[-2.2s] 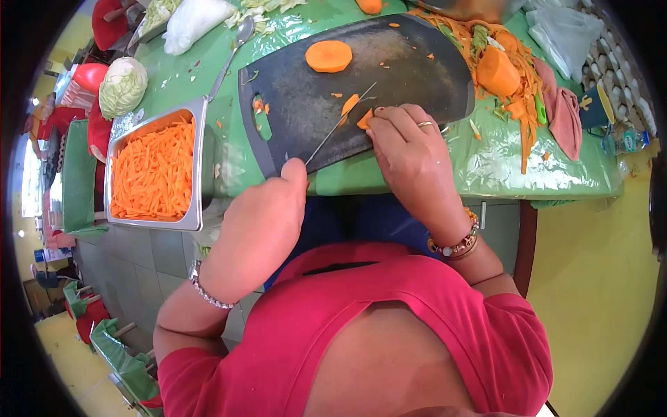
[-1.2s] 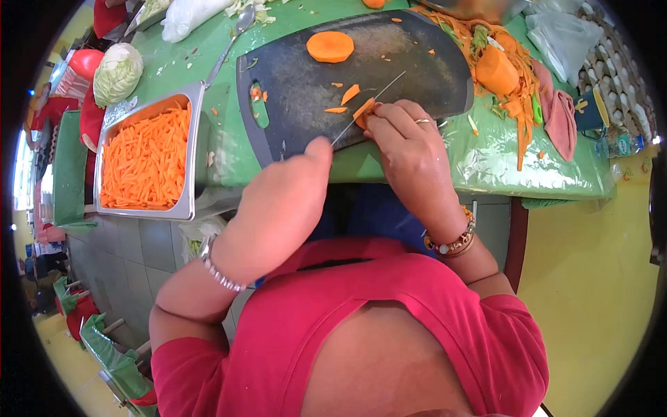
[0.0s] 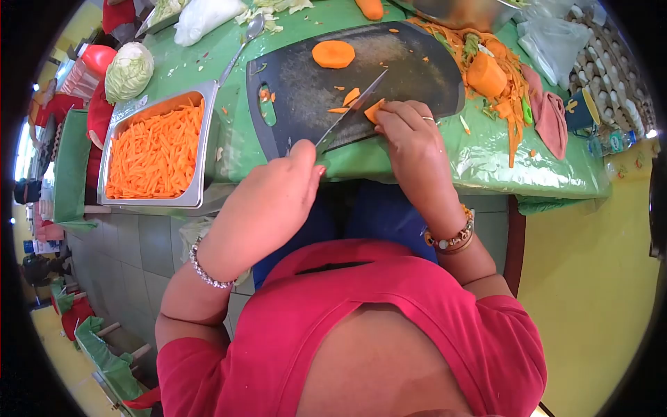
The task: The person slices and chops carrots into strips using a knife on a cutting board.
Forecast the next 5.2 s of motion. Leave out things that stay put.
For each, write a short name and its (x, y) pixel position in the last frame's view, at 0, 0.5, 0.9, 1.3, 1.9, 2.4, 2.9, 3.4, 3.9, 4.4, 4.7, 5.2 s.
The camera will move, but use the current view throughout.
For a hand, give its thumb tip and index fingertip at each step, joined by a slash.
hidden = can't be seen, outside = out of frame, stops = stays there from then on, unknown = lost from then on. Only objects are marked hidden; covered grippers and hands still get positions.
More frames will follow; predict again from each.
kitchen knife with blue handle: (342, 118) (366, 118) (356, 119) (371, 111) (386, 108) (373, 116) (355, 116) (382, 115) (397, 109) (389, 117) stops
small carrot wedge: (375, 112) (378, 112) (380, 112) (382, 109) (388, 109) (387, 112) (390, 111) (394, 111) (399, 110) hidden hidden hidden
left hand: (315, 173)/(296, 168) (335, 161)/(323, 158) (331, 168)/(312, 164) (347, 155)/(330, 147) (355, 148)/(343, 144) (348, 166)/(331, 161) (330, 168)/(311, 165) (354, 160)/(339, 155) (362, 150)/(348, 148) (365, 166)/(346, 161) (357, 160)/(343, 155) (363, 166)/(349, 161)
right hand: (383, 127)/(380, 118) (391, 124)/(385, 112) (388, 130)/(384, 120) (393, 122)/(390, 112) (391, 125)/(389, 115) (398, 124)/(392, 114) (397, 123)/(396, 114) (402, 122)/(398, 116) (399, 120)/(400, 115) (407, 125)/(405, 121) (401, 122)/(402, 118) (401, 122)/(404, 121)

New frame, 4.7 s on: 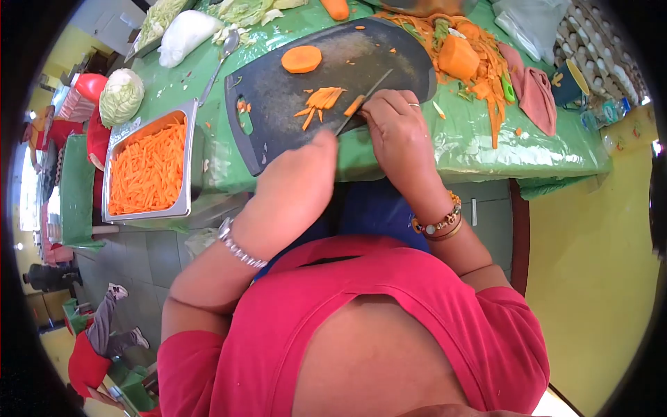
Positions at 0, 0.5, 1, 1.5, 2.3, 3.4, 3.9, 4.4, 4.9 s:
kitchen knife with blue handle: (355, 111) (356, 114) (267, 113) (239, 87) (196, 83) (200, 101) (202, 64) (196, 92) (207, 91)
bunch of carrot strips: (321, 102) (321, 102) (306, 107) (312, 110) hidden hidden hidden hidden hidden
left hand: (328, 157)/(313, 154) (333, 162)/(319, 160) (270, 165)/(256, 180) (250, 93)/(256, 103) (220, 123)/(225, 100) (211, 113)/(223, 113) (240, 109)/(246, 96) (210, 106)/(222, 113) (217, 102)/(230, 108)
right hand: (367, 115)/(368, 111) (367, 115)/(368, 114) (291, 125)/(305, 102) (306, 117)/(323, 108) (107, 155)/(109, 142) (292, 107)/(288, 108) (142, 144)/(129, 145) (311, 49)/(304, 39) (313, 67)/(295, 46)

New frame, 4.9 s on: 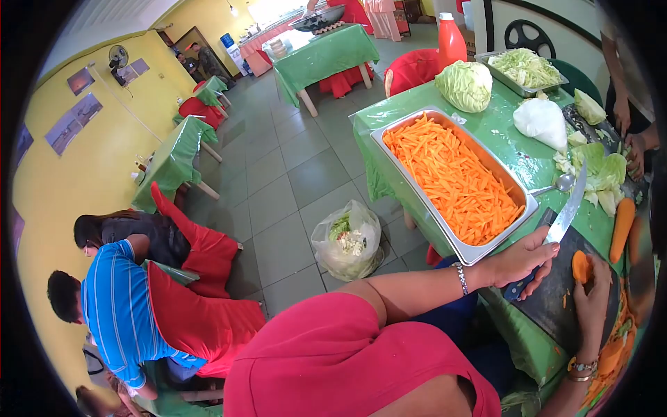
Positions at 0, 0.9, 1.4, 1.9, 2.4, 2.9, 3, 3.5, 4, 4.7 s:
kitchen knife with blue handle: (558, 227) (559, 227) (560, 228) (562, 233) (563, 253) (563, 288) (567, 295) (551, 316) (551, 315) (555, 320)
thick oval carrot slice: (582, 267) (599, 277) (594, 277) (599, 268) (618, 274) (562, 327) (566, 329) (553, 327) stops
left hand: (556, 245)/(550, 253) (555, 246)/(550, 253) (555, 248)/(547, 255) (556, 252)/(548, 258) (554, 280)/(546, 281) (534, 302)/(530, 289) (537, 312)/(533, 298) (522, 326)/(519, 314) (522, 328)/(520, 315) (524, 335)/(521, 323)
right hand: (582, 282)/(591, 258) (607, 267)/(603, 259) (598, 268)/(599, 250) (598, 271)/(602, 251) (608, 277)/(614, 262) (550, 330)/(577, 315) (550, 332)/(579, 318) (543, 334)/(561, 326) (542, 334)/(558, 326) (540, 339)/(556, 333)

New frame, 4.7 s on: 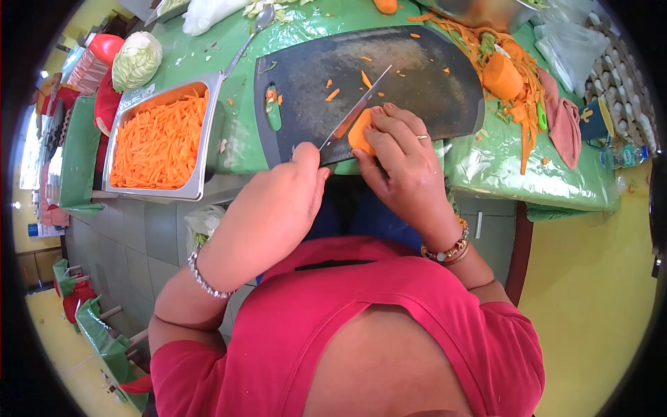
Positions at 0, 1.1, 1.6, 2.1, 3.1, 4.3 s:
kitchen knife with blue handle: (345, 124) (342, 144) (339, 139) (358, 131) (340, 123) (341, 145)
thick oval carrot slice: (364, 132) (362, 138) (366, 138) (367, 137) (364, 139) (357, 146)
left hand: (326, 176)/(302, 173) (312, 195)/(302, 193) (319, 195)/(300, 189) (332, 182)/(314, 179) (318, 174)/(301, 174) (323, 188)/(319, 181)
right hand: (361, 153)/(370, 129) (359, 152)/(370, 139) (362, 155)/(374, 140) (361, 156)/(371, 138) (365, 160)/(381, 141) (310, 90)/(307, 48)

